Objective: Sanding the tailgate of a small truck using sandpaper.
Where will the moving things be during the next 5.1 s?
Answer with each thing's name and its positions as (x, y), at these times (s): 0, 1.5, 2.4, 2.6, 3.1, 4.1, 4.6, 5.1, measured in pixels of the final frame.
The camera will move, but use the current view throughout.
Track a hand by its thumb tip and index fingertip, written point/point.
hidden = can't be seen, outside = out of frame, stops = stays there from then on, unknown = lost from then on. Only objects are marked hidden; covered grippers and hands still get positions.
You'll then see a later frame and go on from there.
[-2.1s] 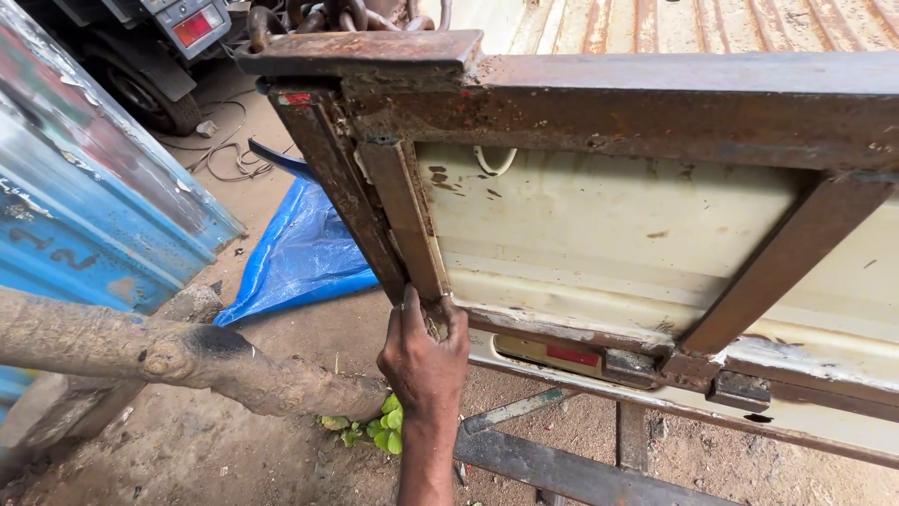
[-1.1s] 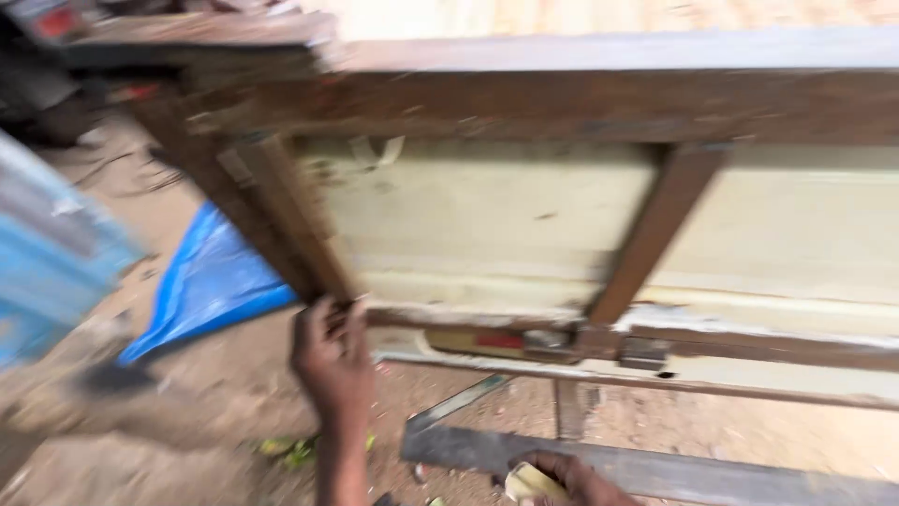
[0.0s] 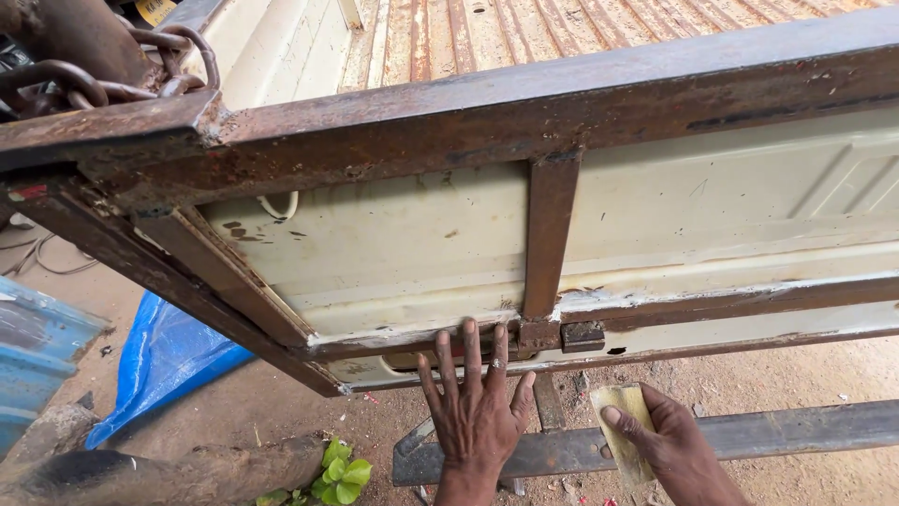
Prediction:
folded yellow sandpaper: (624, 429) (424, 380) (413, 363) (430, 361) (447, 386) (426, 344) (434, 328) (381, 340)
left hand: (532, 379)/(494, 329) (337, 389)/(349, 360) (334, 393)/(346, 362) (335, 392)/(346, 364) (374, 388)/(385, 351) (313, 408)/(320, 389) (321, 397)/(328, 380) (316, 393)/(327, 379)
right hand: (602, 418)/(608, 418) (399, 370)/(417, 365) (378, 349)/(403, 350) (391, 344)/(410, 348) (433, 368)/(443, 367) (416, 346)/(402, 330) (372, 354)/(370, 346) (373, 346)/(374, 337)

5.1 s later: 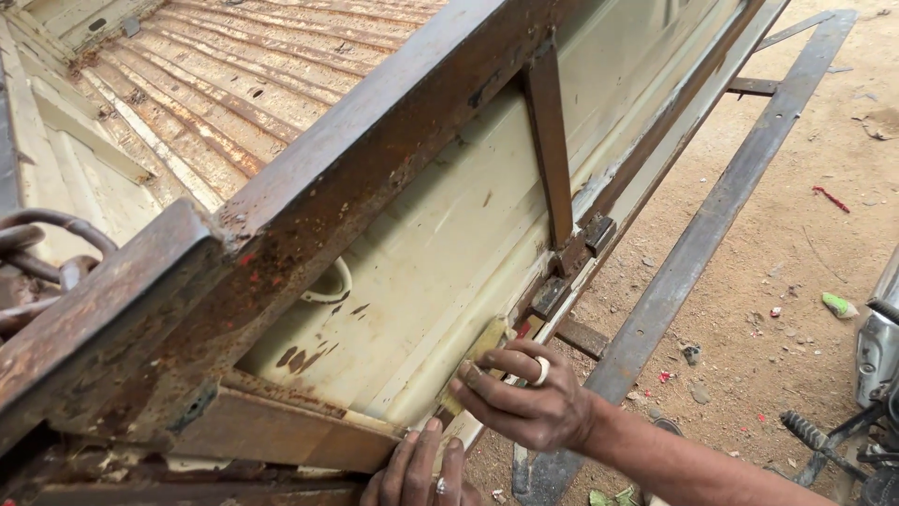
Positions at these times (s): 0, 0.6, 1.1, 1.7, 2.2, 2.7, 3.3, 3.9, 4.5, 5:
folded yellow sandpaper: (478, 356) (473, 348) (530, 294) (535, 279) (664, 337) (632, 247) (602, 222) (582, 203) (583, 193) (601, 207)
left hand: (453, 464)/(451, 441) (455, 463)/(450, 439) (457, 466)/(440, 443) (466, 435)/(461, 406) (587, 338)/(571, 273) (546, 326)/(543, 293) (557, 297)/(553, 269) (565, 283)/(556, 263) (593, 262)/(571, 222) (609, 202)/(597, 229)
right hand: (473, 369)/(471, 356) (471, 361)/(464, 358) (486, 343)/(480, 343) (502, 332)/(505, 331) (680, 316)/(664, 308) (643, 214)/(628, 211) (589, 207)/(593, 213) (580, 188)/(587, 191) (586, 215)/(594, 190) (612, 217)/(613, 194)

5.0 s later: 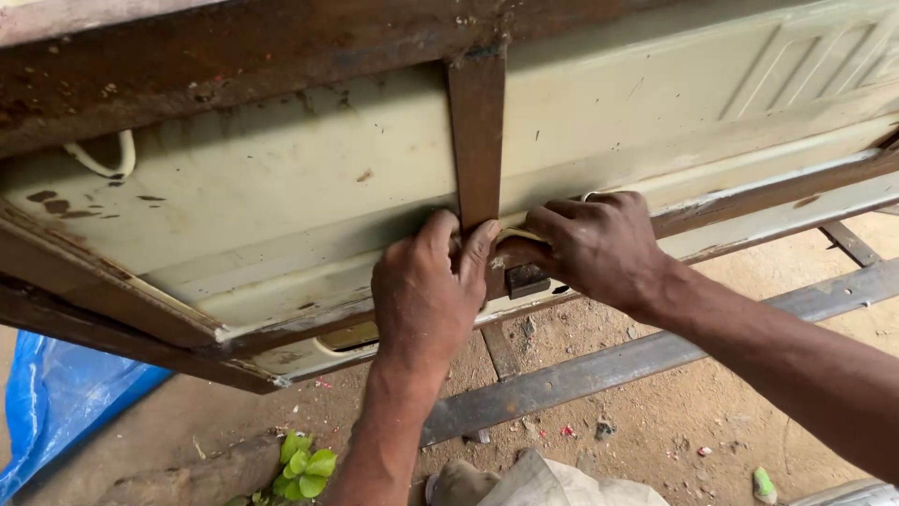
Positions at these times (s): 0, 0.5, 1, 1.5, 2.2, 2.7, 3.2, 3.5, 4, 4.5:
folded yellow sandpaper: (520, 236) (559, 243) (548, 228) (528, 237) (539, 224) (523, 226) (555, 218) (542, 223) (543, 228) (551, 231)
left hand: (495, 229)/(472, 249) (521, 236)/(482, 267) (512, 220)/(477, 247) (509, 217)/(474, 249) (502, 224)/(472, 252) (497, 234)/(462, 239) (524, 197)/(481, 204) (524, 213)/(478, 220) (529, 218)/(487, 240) (525, 212)/(492, 234)
right hand: (520, 253)/(544, 234) (542, 259)/(578, 241) (536, 251)/(549, 223) (520, 244)/(528, 222) (534, 243)/(546, 220) (520, 254)/(541, 227) (542, 234)/(567, 220) (538, 246)/(551, 220) (544, 253)/(552, 222) (547, 249)/(553, 203)

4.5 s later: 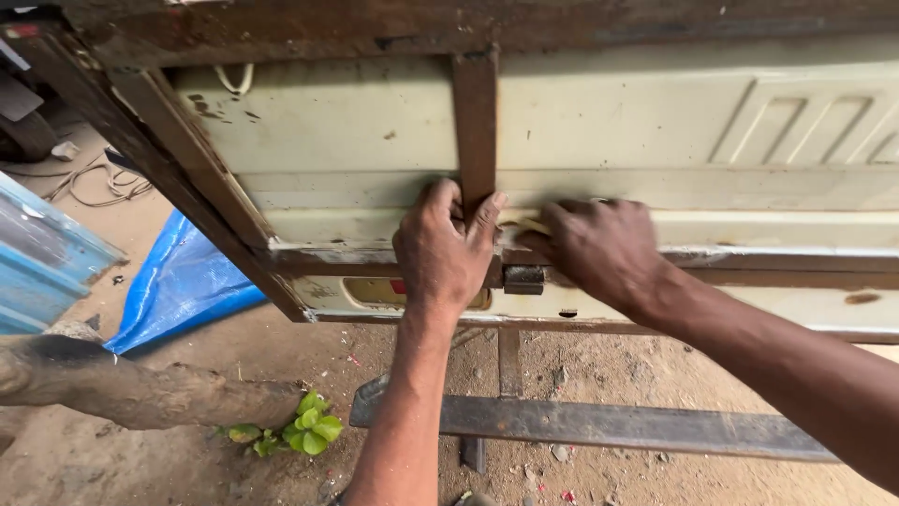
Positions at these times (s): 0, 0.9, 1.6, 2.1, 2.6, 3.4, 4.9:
folded yellow sandpaper: (528, 226) (514, 243) (520, 236) (588, 253) (555, 247) (528, 252) (688, 316)
right hand: (518, 239)/(539, 204) (509, 244)/(533, 236) (527, 241)/(534, 222) (564, 261)/(570, 249) (544, 258)/(555, 238) (541, 258)/(536, 238) (701, 277)/(705, 291)

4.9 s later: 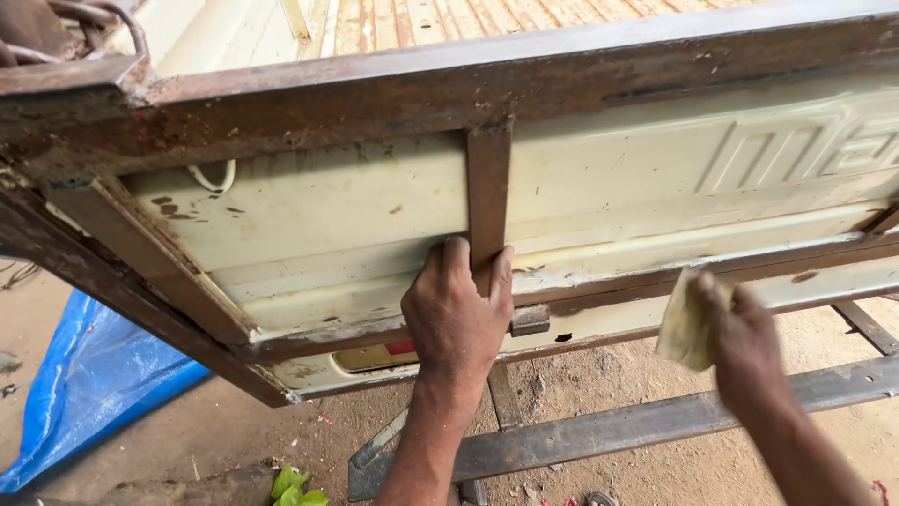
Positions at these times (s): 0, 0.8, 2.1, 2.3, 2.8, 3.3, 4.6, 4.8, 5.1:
folded yellow sandpaper: (688, 320) (581, 345) (544, 300) (538, 302) (617, 305) (583, 298) (551, 295) (516, 301) (539, 298)
right hand: (692, 283)/(694, 293) (587, 340)/(582, 329) (535, 281)/(543, 282) (533, 287)/(543, 289) (610, 285)/(627, 287) (570, 272)/(579, 281) (552, 271)/(564, 285) (534, 273)/(544, 287) (539, 277)/(549, 288)

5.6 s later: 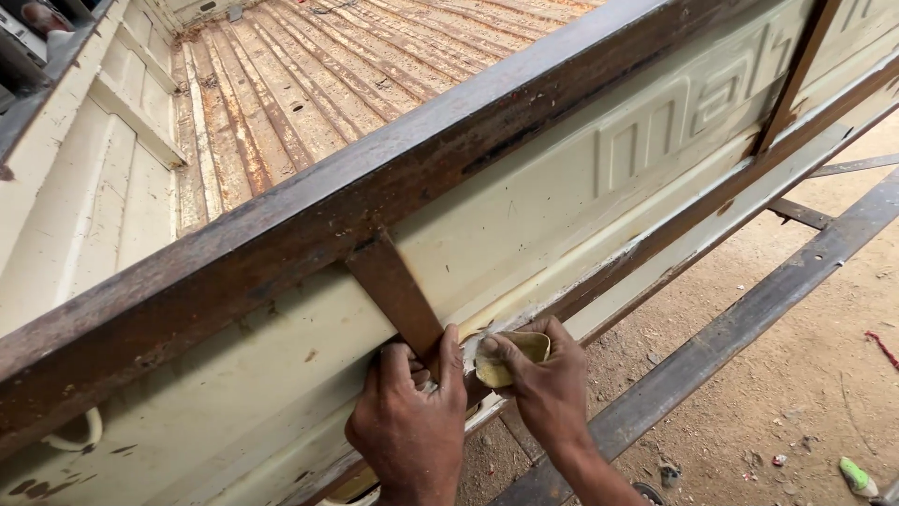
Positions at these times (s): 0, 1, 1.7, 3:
folded yellow sandpaper: (511, 357) (502, 355) (507, 349) (609, 354)
right hand: (505, 336)/(517, 336) (488, 338)/(506, 334) (492, 334)/(509, 329) (608, 352)/(612, 348)

